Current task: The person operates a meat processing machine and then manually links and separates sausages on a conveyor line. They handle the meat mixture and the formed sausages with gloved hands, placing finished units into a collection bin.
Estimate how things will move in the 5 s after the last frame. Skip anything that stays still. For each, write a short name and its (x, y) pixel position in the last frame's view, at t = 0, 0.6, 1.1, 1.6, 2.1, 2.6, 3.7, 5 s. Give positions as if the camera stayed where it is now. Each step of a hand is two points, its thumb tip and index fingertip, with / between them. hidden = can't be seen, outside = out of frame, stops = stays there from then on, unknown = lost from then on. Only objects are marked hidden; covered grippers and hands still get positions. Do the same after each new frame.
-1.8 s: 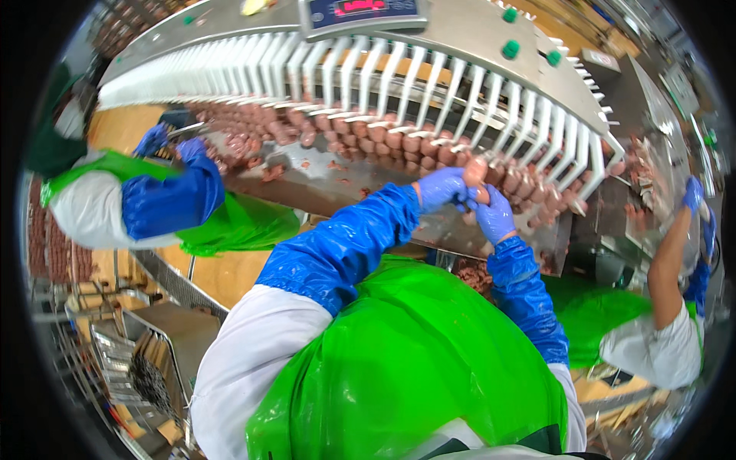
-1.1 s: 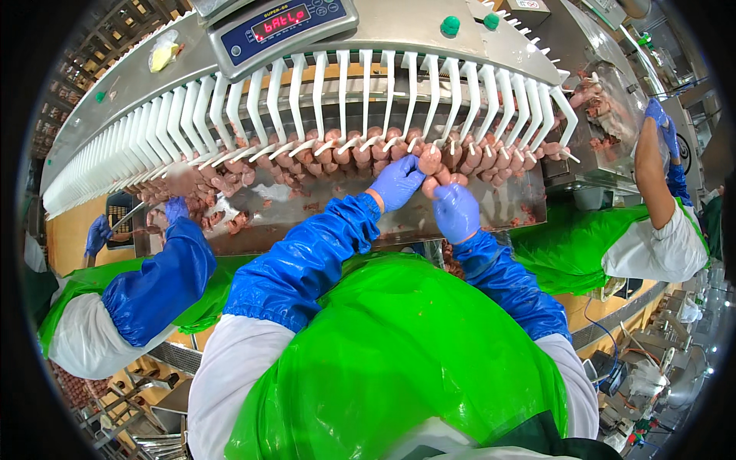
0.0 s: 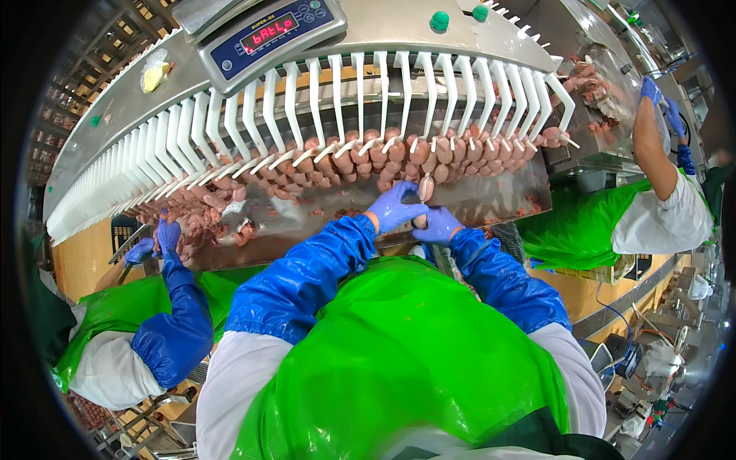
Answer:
short chain of pink sausages: hidden hidden hidden hidden hidden hidden (505, 183) (521, 198)
long strand of linked sausages: (424, 195) (447, 207) (446, 208) (460, 199) (427, 165) (425, 171) (499, 157) (475, 165)
left hand: (422, 205)/(416, 198) (405, 181)/(405, 189) (398, 181)/(396, 171) (455, 211)/(455, 217) (428, 182)/(420, 176) (423, 208)/(411, 198) (501, 207)/(509, 176) (500, 207)/(494, 209)
right hand: (416, 235)/(419, 226) (505, 222)/(508, 214) (501, 224)/(496, 213) (473, 207)/(467, 190) (422, 173)/(417, 168) (428, 175)/(406, 166) (506, 202)/(503, 208) (533, 203)/(534, 206)

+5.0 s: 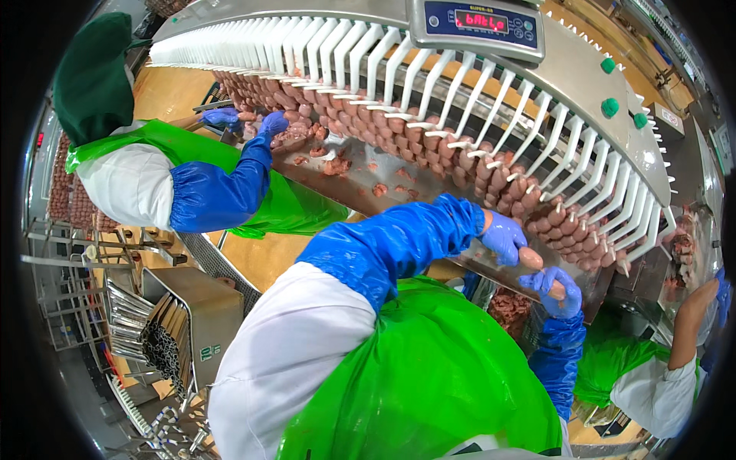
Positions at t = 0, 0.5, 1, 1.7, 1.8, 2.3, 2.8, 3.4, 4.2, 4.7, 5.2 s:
short chain of pink sausages: (541, 267) (463, 228) (475, 213) (486, 212) (482, 210) (499, 191) (505, 239) (496, 263) (515, 284) (527, 263) (537, 297)
long strand of linked sausages: (520, 209) (522, 196) (505, 191) (505, 187) (504, 185) hidden hidden hidden hidden hidden hidden
left hand: (517, 264)/(512, 264) (435, 230)/(436, 238) (453, 248)/(438, 252) (474, 248)/(471, 230) (475, 252)/(470, 233) (495, 270)/(507, 253) (499, 270)/(490, 267) (441, 280)/(445, 269) (508, 268)/(515, 258) (523, 262)/(528, 262) (520, 284)/(521, 276)
right hand: (550, 281)/(548, 285) (514, 231)/(514, 225) (485, 231)/(480, 225) (480, 227)/(464, 219) (480, 220)/(468, 218) (509, 237)/(512, 236) (516, 275)/(516, 270) (499, 246)/(485, 252) (542, 294)/(543, 284) (520, 302)/(535, 273) (542, 287)/(546, 244)

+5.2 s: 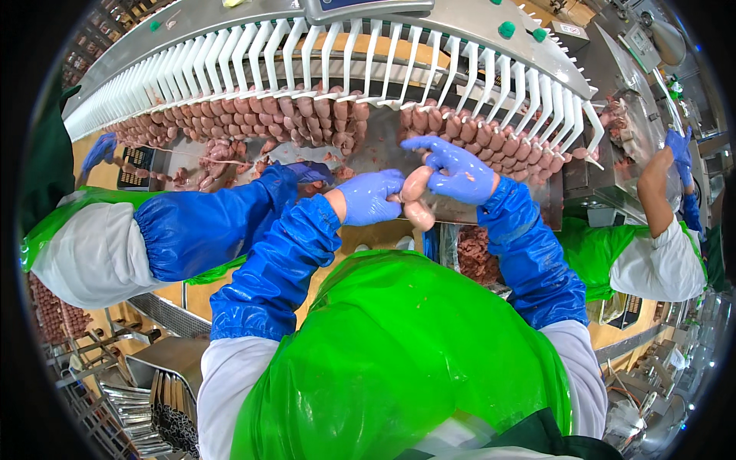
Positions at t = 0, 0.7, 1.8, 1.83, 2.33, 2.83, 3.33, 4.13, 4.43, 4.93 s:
short chain of pink sausages: (416, 198) (422, 186) (419, 182) (420, 180) (397, 168) (444, 197) outside outside stops
long strand of linked sausages: hidden hidden hidden hidden hidden hidden (406, 142) (419, 167) (416, 181) (396, 159)
left hand: (403, 198)/(406, 192) (412, 196)/(420, 197) (416, 193)/(413, 199) (418, 194)/(414, 201) (391, 143)/(398, 150) (415, 201)/(413, 194) (405, 146)/(399, 142) (424, 168)/(431, 161) (418, 183)/(426, 167) (397, 166)/(410, 161)
right hand: (425, 188)/(410, 146) (447, 181)/(425, 158) (416, 164)/(416, 154) (420, 159)/(420, 149) (408, 176)/(398, 174) (452, 193)/(453, 196) unknown

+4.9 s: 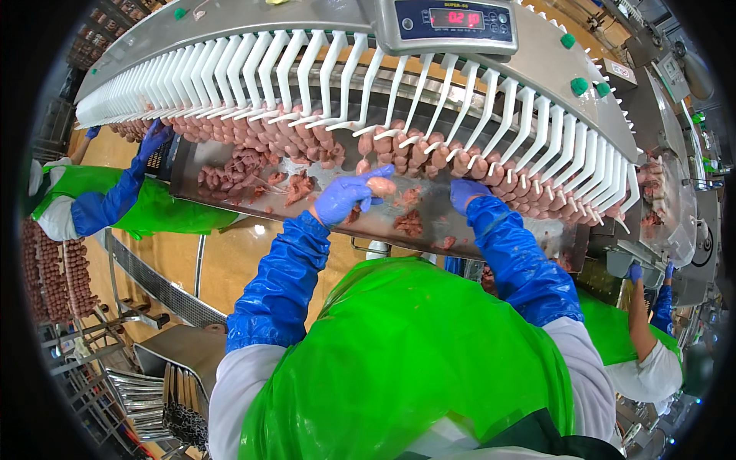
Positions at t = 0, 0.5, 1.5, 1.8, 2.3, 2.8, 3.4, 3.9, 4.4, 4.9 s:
long strand of linked sausages: (378, 184) (356, 184) (359, 163) (370, 157) (370, 157) hidden hidden hidden hidden hidden
clump of sausage meat scraps: hidden hidden hidden (367, 212) (367, 212) (477, 240) (507, 250) (536, 250) (519, 251) (549, 297)
left hand: (371, 195)/(387, 190) (350, 196)/(364, 202) (365, 205)/(364, 199) (356, 203)/(361, 191) (332, 192)/(318, 180) (467, 233)/(451, 209) (493, 231)/(485, 226) (530, 253)/(528, 242) (504, 248)/(493, 236) (542, 274)/(543, 249)
right hand: (447, 194)/(450, 189) (375, 172)/(367, 167) (360, 185)/(352, 174) (404, 183)/(390, 168) (514, 248)/(507, 243) (555, 245)/(566, 248) (563, 212)/(567, 214) (520, 232)/(515, 228) (512, 243)/(510, 240) (551, 298)/(542, 294)

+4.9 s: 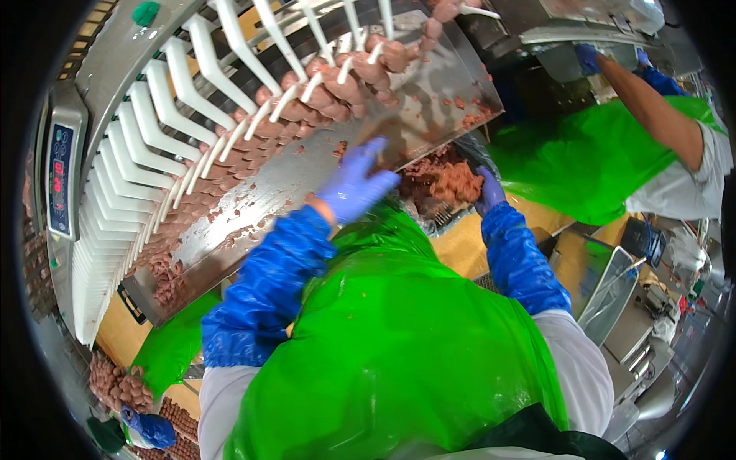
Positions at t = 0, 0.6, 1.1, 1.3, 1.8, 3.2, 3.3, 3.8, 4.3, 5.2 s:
clump of sausage meat scraps: (453, 184) (422, 201) (422, 201) (422, 201) hidden hidden hidden hidden hidden hidden
long strand of linked sausages: hidden hidden (475, 29) (452, 12) (454, 73) (407, 174) (437, 177) (490, 181) (446, 152) (427, 157)
left hand: (389, 185)/(377, 146) (194, 265)/(191, 256) (191, 294)/(190, 285) (192, 288)/(191, 279) (230, 245)/(233, 224) (415, 195)/(412, 179) (455, 199)/(444, 167) (398, 155)/(393, 139) (447, 176)/(454, 163) (409, 160)/(423, 152)
right hand: (476, 169)/(463, 168) (498, 79)/(494, 72) outside (445, 35)/(443, 30) (442, 115)/(436, 124) (403, 192)/(390, 166) (419, 186)/(407, 174) (575, 219)/(572, 222) (470, 188)/(488, 153) (455, 144)/(433, 96)

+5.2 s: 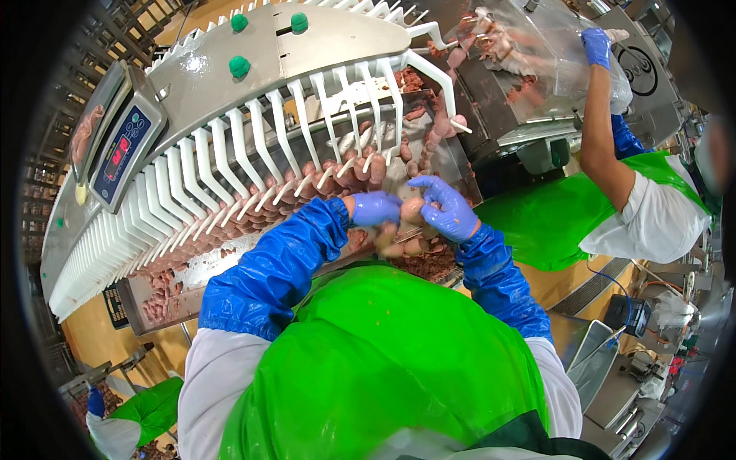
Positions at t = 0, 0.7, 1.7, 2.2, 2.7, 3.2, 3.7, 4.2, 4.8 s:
long strand of linked sausages: (405, 221) (397, 190) (385, 169) (410, 228) (429, 207) (372, 221) (402, 221) (407, 197) (403, 207)
left hand: (394, 223)/(402, 222) (380, 218)/(380, 191) (406, 242)/(415, 232) (399, 234)/(393, 223) (378, 223)/(369, 213) (363, 239)/(365, 225) (396, 236)/(395, 217) (405, 213)/(407, 224) (388, 232)/(390, 239)
right hand: (422, 212)/(413, 185) (407, 162)/(403, 157) (372, 187)/(372, 167) (422, 237)/(414, 226) (475, 202)/(476, 200) (386, 223)/(380, 216) (414, 227)/(411, 227) (417, 190)/(412, 187) (420, 197)/(412, 182)

